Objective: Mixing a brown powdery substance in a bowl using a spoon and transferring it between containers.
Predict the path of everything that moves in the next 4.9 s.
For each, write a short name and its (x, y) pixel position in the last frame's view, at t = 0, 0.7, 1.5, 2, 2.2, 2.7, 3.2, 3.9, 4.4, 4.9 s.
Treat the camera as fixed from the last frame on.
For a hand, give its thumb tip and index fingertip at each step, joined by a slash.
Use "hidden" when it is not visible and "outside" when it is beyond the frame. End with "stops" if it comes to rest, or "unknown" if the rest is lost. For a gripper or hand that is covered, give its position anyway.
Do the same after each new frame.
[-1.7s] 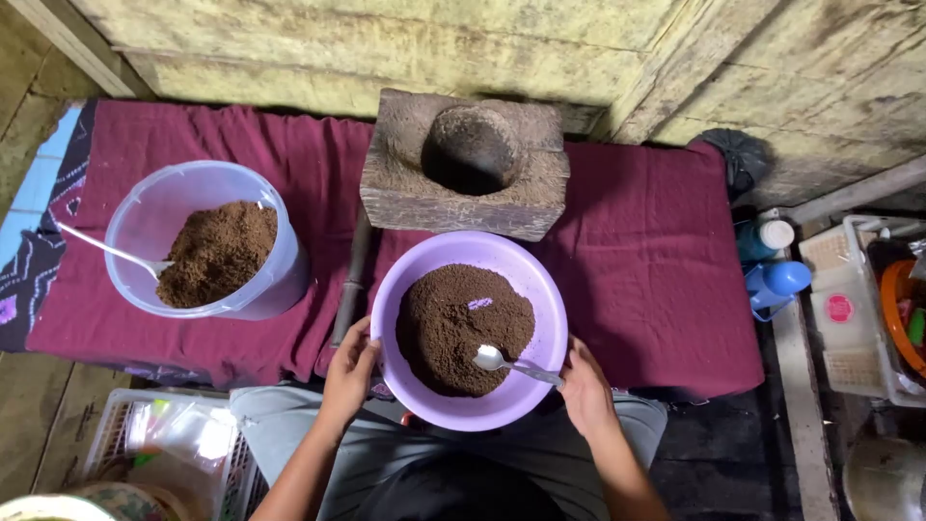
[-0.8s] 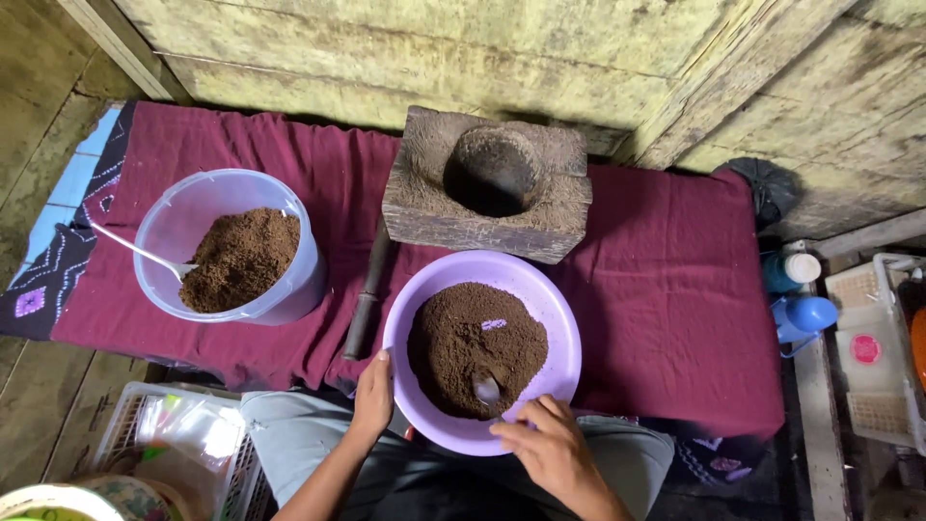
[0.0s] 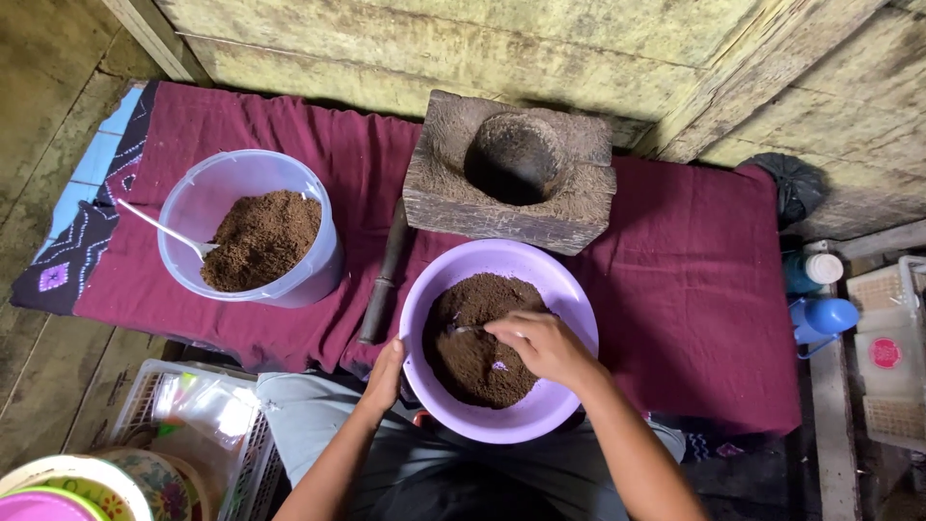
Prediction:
metal spoon: (480, 329) (505, 368) (513, 306) (550, 322) (504, 309) (562, 354) (553, 369) (498, 352) (538, 350) (545, 328)
left hand: (394, 341)/(418, 326) (441, 271)/(452, 269) (440, 276)/(446, 273) (444, 279)/(449, 277) (444, 276)/(448, 276) (444, 276)/(448, 278) (443, 272)/(444, 275) (441, 273)/(442, 276) (442, 278)/(437, 275) (397, 320)/(401, 307)
right hand: (501, 332)/(486, 330) (524, 357)/(511, 358) (498, 263)/(501, 268) (555, 329)/(549, 324) (517, 311)/(506, 304) (565, 349)/(568, 355) (555, 341)/(560, 346) (511, 343)/(502, 343) (546, 350)/(541, 350) (574, 317)/(588, 302)

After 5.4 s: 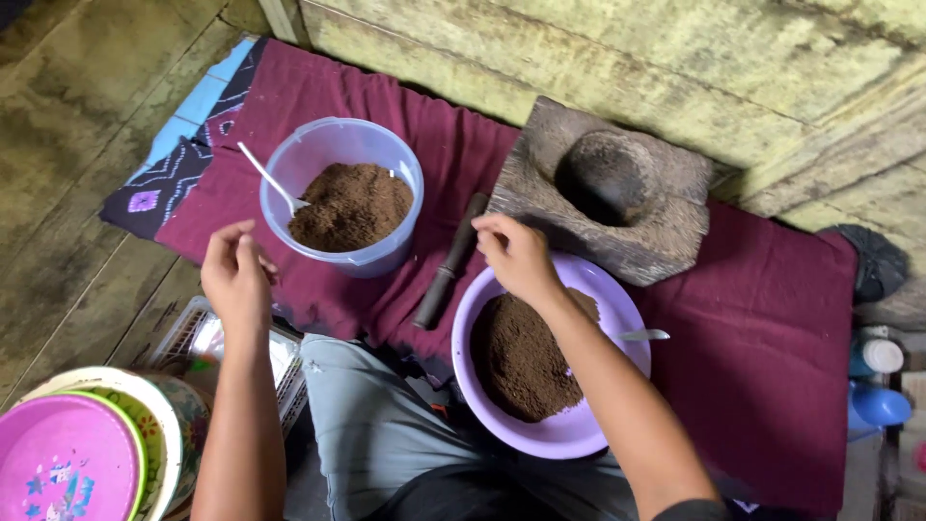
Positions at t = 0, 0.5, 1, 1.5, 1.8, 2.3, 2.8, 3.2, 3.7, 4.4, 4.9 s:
metal spoon: (625, 336) (625, 336) (625, 336) (625, 336) (625, 336) (625, 336) (625, 336) (595, 341) (595, 357) (606, 374) (584, 406)
translucent plastic bucket: (342, 195) (343, 196) (356, 211) (362, 210) (359, 210) (363, 215) (370, 229) stops
white plastic spoon: (273, 181) (273, 181) (284, 202) (293, 202) (296, 203) (292, 199) (386, 234) (522, 282) (504, 316) (498, 316) (501, 329)
left hand: (244, 239)/(250, 225) (257, 211)/(270, 203) (290, 201)/(285, 179) (296, 200)/(291, 170) (296, 199)/(291, 168) (289, 186)/(295, 190) (374, 232)/(387, 246) (521, 285)/(512, 286) (501, 314)/(491, 316) (502, 322)/(487, 326) (500, 345)/(485, 347)
right hand: (483, 237)/(473, 229) (413, 186)/(415, 180) (424, 192)/(422, 178) (423, 196)/(427, 183) (423, 194)/(423, 182) (445, 187)/(441, 178) (570, 266)/(555, 260) (611, 332)/(607, 328) (606, 370)/(605, 355) (607, 384)/(612, 399) (586, 399)/(581, 401)

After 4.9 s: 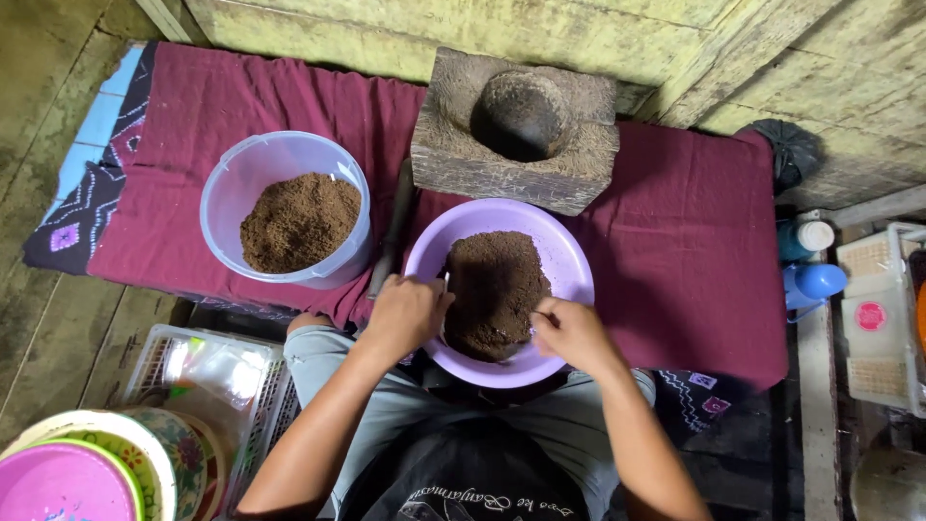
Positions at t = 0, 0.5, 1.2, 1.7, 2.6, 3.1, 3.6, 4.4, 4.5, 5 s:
metal spoon: (531, 331) (532, 256) (536, 264) (514, 314) (492, 261) (518, 303) (523, 307) (505, 267) (513, 304) (524, 231)
white plastic spoon: (446, 282) (446, 247) (444, 268) (447, 293) (442, 259) (445, 291) (455, 296) (457, 256) (453, 293) (466, 234)
left hand: (448, 297)/(435, 303) (448, 248)/(440, 252) (448, 266)/(439, 273) (444, 291)/(437, 290) (441, 265)/(440, 262) (442, 298)/(441, 288) (448, 302)/(450, 291) (455, 259)/(451, 262) (448, 290)/(447, 294) (468, 233)/(462, 236)
right hand: (535, 325)/(532, 329) (541, 258)/(532, 245) (547, 279)/(542, 270) (526, 325)/(517, 311) (508, 267)/(489, 259) (535, 315)/(526, 306) (538, 335)/(530, 316) (516, 281)/(500, 278) (527, 322)/(513, 318) (529, 248)/(521, 238)

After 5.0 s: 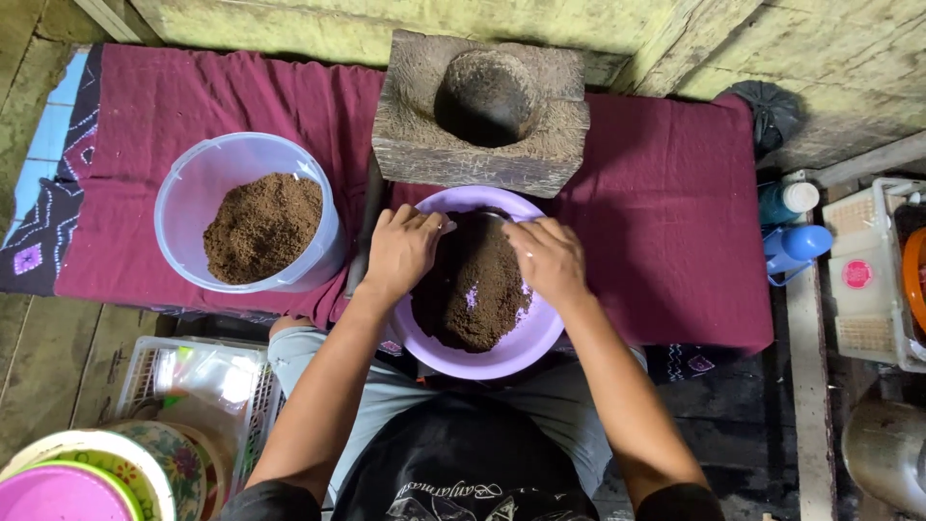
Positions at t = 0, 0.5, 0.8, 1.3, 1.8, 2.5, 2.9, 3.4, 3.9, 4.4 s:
metal spoon: (505, 220) (498, 224) (516, 221) (496, 263) (500, 325) (506, 232) (508, 301) (488, 279) (473, 272) (500, 283)
white plastic spoon: (446, 226) (444, 224) (445, 226) (434, 260) (434, 274) (440, 231) (435, 257) (430, 260) (413, 245) (416, 247)
left hand: (447, 224)/(442, 228) (442, 223)/(440, 228) (439, 223)/(438, 224) (435, 244)/(426, 244) (432, 265)/(426, 265) (437, 234)/(435, 232) (436, 266)/(427, 269) (430, 267)/(424, 266) (408, 248)/(404, 246) (410, 247)/(408, 245)
right hand: (512, 236)/(503, 227) (507, 239)/(494, 231) (529, 236)/(524, 231) (507, 262)/(494, 262) (510, 321)/(503, 325) (513, 246)/(506, 242) (515, 293)/(514, 300) (505, 279)/(489, 277) (488, 263)/(480, 264) (518, 279)/(508, 276)

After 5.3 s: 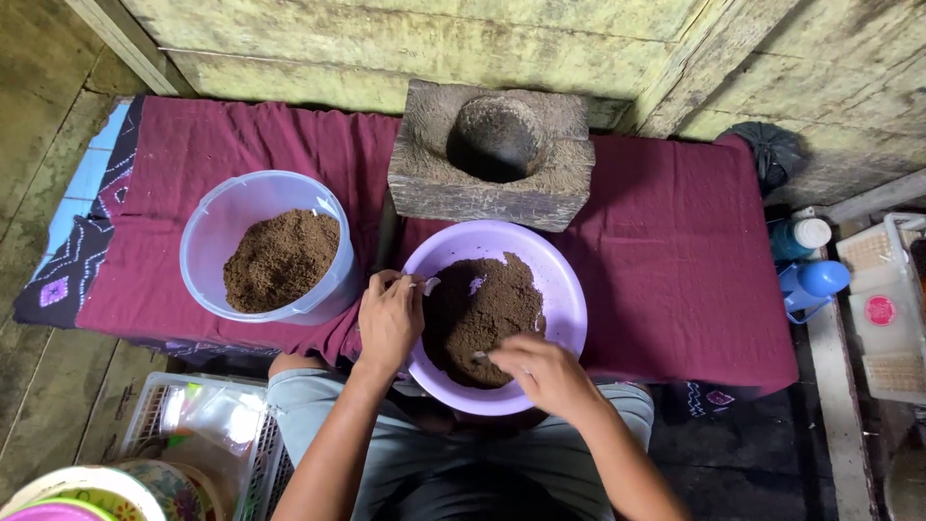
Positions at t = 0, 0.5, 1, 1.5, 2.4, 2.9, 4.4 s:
metal spoon: (492, 356) (518, 271) (491, 276) (519, 304) (494, 296) (491, 290) (515, 277)
white plastic spoon: (427, 285) (426, 285) (426, 283) (428, 285) (430, 284) (429, 283) (443, 296)
left hand: (419, 282)/(419, 282) (420, 285)/(419, 284) (420, 283)/(419, 283) (421, 285)/(418, 286) (424, 282)/(420, 282) (424, 282)/(417, 286) (442, 286)/(434, 290)
right hand: (506, 360)/(492, 361) (527, 273)/(519, 268) (505, 277)/(490, 276) (533, 308)/(521, 304) (512, 300)/(501, 295) (501, 293)/(491, 291) (522, 278)/(510, 274)

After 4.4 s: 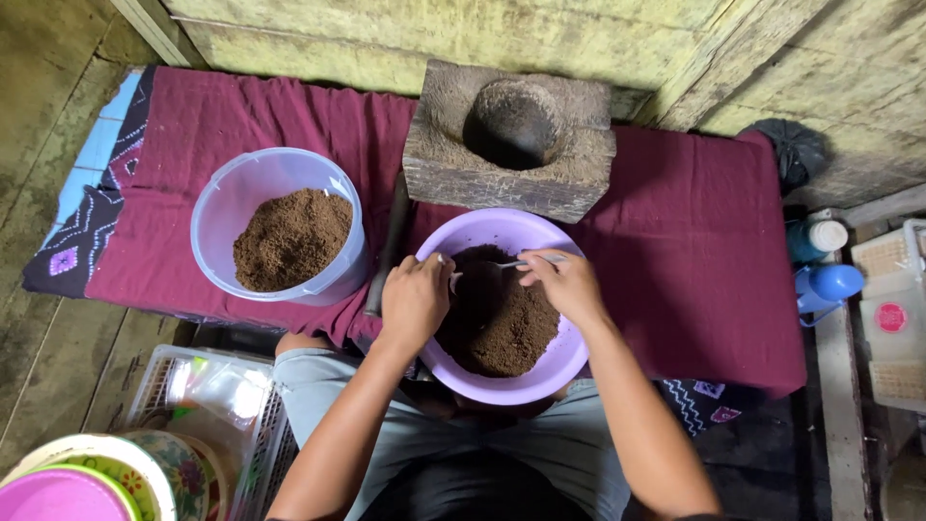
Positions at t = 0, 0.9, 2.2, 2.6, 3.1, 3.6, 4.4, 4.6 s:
metal spoon: (527, 262) (547, 330) (559, 292) (565, 297) (559, 310) (556, 276) (542, 279) (549, 309)
white plastic spoon: (453, 278) (455, 295) (448, 304) (454, 295) (450, 284) (444, 283) (445, 290) (448, 291)
left hand: (452, 268)/(444, 271) (461, 309)/(450, 317) (446, 283)/(438, 292) (450, 278)/(440, 286) (443, 278)/(436, 285) (440, 272)/(433, 279) (442, 280)/(436, 282) (454, 295)/(446, 299)
right hand: (534, 263)/(522, 258) (547, 317)/(550, 328) (565, 288)/(563, 290) (576, 281)/(577, 298) (576, 283)/(582, 304) (566, 272)/(565, 278) (554, 281)/(541, 275) (555, 300)/(547, 305)

